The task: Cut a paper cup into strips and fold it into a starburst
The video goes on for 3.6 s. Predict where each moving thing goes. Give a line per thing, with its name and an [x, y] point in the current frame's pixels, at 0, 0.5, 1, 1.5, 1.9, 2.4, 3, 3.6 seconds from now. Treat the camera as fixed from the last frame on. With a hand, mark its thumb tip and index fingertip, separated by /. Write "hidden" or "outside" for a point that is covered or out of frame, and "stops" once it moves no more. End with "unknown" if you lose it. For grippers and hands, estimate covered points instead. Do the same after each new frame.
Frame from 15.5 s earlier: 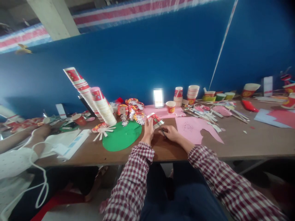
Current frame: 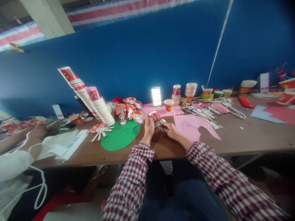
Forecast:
red and white paper cup: [157, 118] [153, 118] [144, 117] [143, 117] [148, 116] [150, 117] stops
left hand: [153, 118]/[149, 113] [148, 117]/[144, 114] [141, 117]/[137, 114] [141, 117]/[137, 114] [145, 117]/[141, 114] [145, 117]/[144, 113] [146, 116]/[146, 113] [147, 116]/[146, 114]

